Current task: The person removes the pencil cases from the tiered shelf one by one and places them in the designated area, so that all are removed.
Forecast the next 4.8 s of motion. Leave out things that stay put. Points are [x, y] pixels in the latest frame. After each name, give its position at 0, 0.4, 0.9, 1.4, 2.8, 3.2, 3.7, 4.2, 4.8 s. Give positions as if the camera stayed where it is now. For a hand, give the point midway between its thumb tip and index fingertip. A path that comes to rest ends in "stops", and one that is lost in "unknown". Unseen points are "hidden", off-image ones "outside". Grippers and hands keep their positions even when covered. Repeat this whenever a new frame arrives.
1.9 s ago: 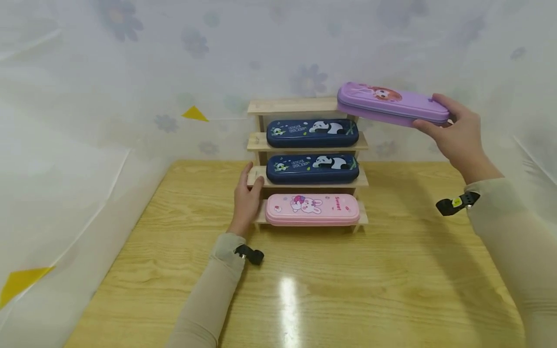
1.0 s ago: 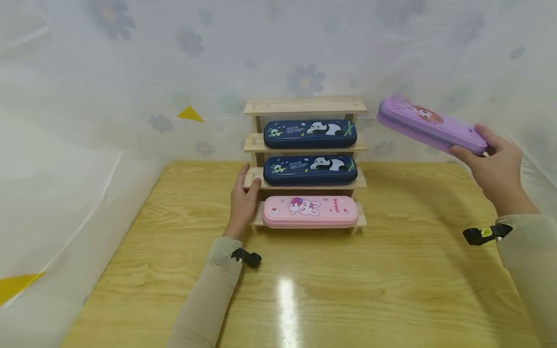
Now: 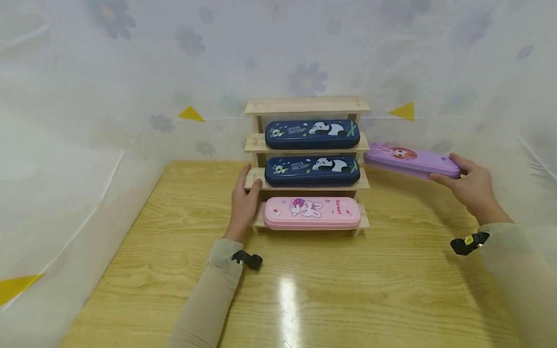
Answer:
purple pencil case with cartoon girl: [412, 160] [407, 167] [402, 168] stops
right hand: [444, 163] [436, 166] [431, 166] [429, 170] [413, 144] [391, 141] [370, 132] [353, 128] [342, 129]

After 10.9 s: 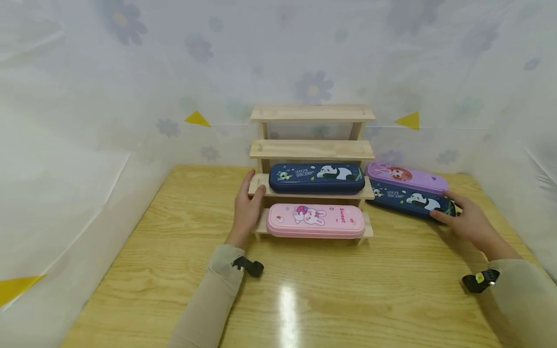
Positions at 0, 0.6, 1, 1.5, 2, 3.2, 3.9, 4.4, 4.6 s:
navy panda pencil case: [317, 177] [317, 177] [317, 177] [317, 177] [317, 177] [317, 178] [320, 178] [335, 182] [346, 183]
right hand: [439, 199] [429, 185] [411, 180] [390, 175] [370, 173] [342, 180] [346, 182] [363, 185] [372, 186]

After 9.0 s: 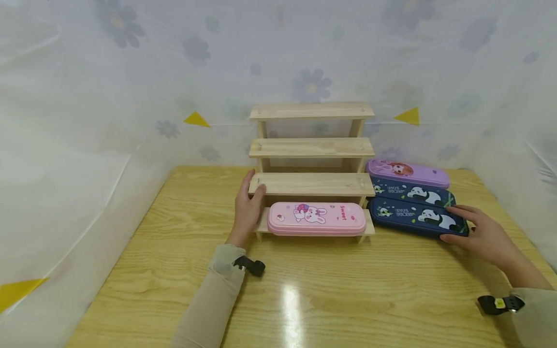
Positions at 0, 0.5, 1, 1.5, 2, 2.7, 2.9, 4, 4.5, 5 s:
pink bunny pencil case: [317, 217] [317, 217] [317, 217] [317, 217] [317, 217] [317, 218] [316, 218] [335, 223] [355, 227] [384, 231]
right hand: [444, 222] [442, 209] [412, 205] [383, 207] [361, 213] [343, 220] [340, 219] [359, 223] [379, 227] [410, 232]

